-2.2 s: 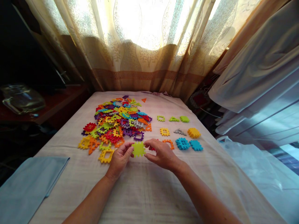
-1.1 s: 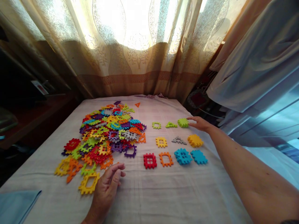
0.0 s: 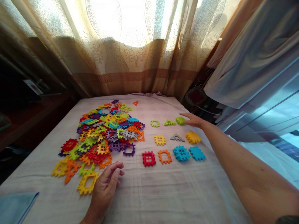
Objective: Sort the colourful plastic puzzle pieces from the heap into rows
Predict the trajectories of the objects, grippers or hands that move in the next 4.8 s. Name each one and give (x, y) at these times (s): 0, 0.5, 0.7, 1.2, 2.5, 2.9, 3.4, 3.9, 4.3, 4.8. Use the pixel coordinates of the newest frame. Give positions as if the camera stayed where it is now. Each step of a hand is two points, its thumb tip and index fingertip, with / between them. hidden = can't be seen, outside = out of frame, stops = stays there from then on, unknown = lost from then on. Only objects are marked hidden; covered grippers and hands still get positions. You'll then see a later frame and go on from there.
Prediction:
purple window square piece: (115, 146) (115, 146) (115, 146) (115, 146) (115, 146) (115, 146) (121, 155) (129, 167) (134, 176) (140, 174)
left hand: (119, 169)/(121, 165) (119, 170)/(121, 165) (119, 169)/(121, 165) (117, 172)/(122, 166) (105, 151)/(104, 148) (106, 159)/(105, 148) (117, 156)/(118, 153) (125, 170)/(126, 164) (128, 176)/(132, 171) (132, 179)/(134, 170)
right hand: (182, 123)/(178, 115) (178, 123)/(177, 117) (178, 122)/(176, 116) (149, 147)/(144, 142) (137, 190)/(129, 189) (137, 190)/(129, 190) (137, 190)/(130, 190) (141, 179)/(138, 168) (140, 182)/(138, 174) (146, 182)/(142, 169)

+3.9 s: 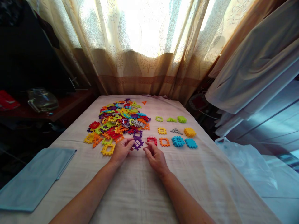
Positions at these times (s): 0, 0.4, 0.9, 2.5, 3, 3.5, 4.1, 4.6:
purple window square piece: (137, 144) (140, 150) (144, 151) (147, 152) stops
yellow window square piece: (162, 131) (162, 131) (162, 131) (161, 130) (159, 125) stops
grey triangle piece: (176, 131) (176, 131) (176, 131) hidden hidden (173, 130) (171, 124) (172, 124)
left hand: (135, 141)/(135, 140) (137, 145)/(139, 145) (139, 148)/(141, 145) (142, 156)/(144, 145) (141, 154)/(144, 146) (142, 152)/(144, 145) stops
right hand: (146, 149)/(144, 143) (145, 150)/(143, 147) (149, 152)/(147, 145) (164, 134)/(162, 132) (161, 127)/(160, 127) (178, 131)/(175, 130) (175, 125)/(172, 123) (179, 147)/(171, 136)

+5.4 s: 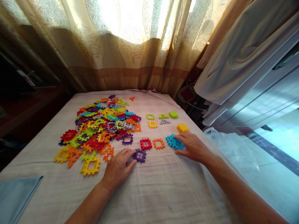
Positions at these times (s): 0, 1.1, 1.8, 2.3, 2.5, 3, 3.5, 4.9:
stack of blue window pieces: (172, 141) (172, 141) (172, 141) (172, 141) (172, 141) (172, 141) (172, 140) (168, 130)
blue solid square piece: (180, 144) (177, 140) (175, 139) (177, 138) (177, 138) (178, 141) hidden (186, 141)
right hand: (177, 149)/(174, 138) (176, 144)/(170, 135) (177, 144)/(167, 137) (177, 143)/(170, 133) (180, 143)/(171, 134) (181, 144)/(171, 138) (178, 144)/(169, 136) (169, 135)/(165, 127)

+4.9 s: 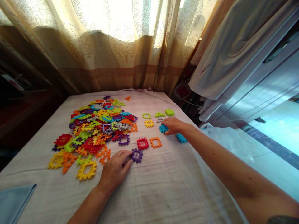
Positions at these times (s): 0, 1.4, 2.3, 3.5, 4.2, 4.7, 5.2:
blue solid square piece: (181, 138) (181, 138) (182, 137) (181, 126) stops
orange square frame piece: (156, 142) (156, 142) (156, 142) (156, 142) (156, 142) (154, 139) (154, 133)
right hand: (165, 134)/(161, 126) (175, 126)/(172, 119) (181, 139)/(184, 126) (159, 129)/(167, 122) (163, 130)/(167, 123) (155, 143)/(154, 141) (154, 136)/(151, 135)

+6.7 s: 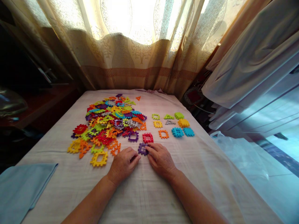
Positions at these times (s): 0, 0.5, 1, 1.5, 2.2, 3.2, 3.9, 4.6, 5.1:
orange triangle piece: (116, 149) (115, 154) (132, 151) (146, 152) (147, 147) (144, 149) (149, 154) (169, 148) (184, 145)
left hand: (139, 157)/(138, 160) (115, 162)/(115, 152) (125, 153)/(128, 146) (140, 151)/(143, 149) (144, 155)/(142, 148) (140, 149)/(141, 141) (143, 154)/(149, 148) (140, 150)/(142, 146) (139, 151)/(142, 146)
right hand: (149, 155)/(144, 148) (154, 150)/(149, 148) (154, 150)/(150, 146) (151, 153)/(149, 151) (155, 149)/(153, 149) (149, 157)/(148, 156) (157, 151)/(155, 152) (177, 148)/(176, 147) (187, 147)/(183, 145)

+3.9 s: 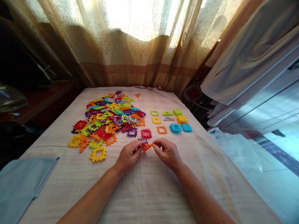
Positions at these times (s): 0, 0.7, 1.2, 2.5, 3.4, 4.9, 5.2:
orange triangle piece: (146, 147) (166, 143) (181, 140) hidden (193, 140) stops
orange square frame piece: (111, 140) (111, 140) (111, 140) (112, 139) (143, 145) (162, 129) (162, 129)
left hand: (141, 148)/(147, 142) (138, 144)/(140, 140) (138, 145)/(140, 141) (113, 144)/(111, 142) (140, 143)/(140, 147) (119, 133)/(121, 135) (127, 138)/(128, 141)
right hand: (154, 145)/(153, 146) (174, 142)/(174, 142) (184, 141)/(180, 140) (186, 141)/(182, 138) (142, 153)/(142, 138) (148, 137)/(146, 130) (145, 138)/(142, 134)

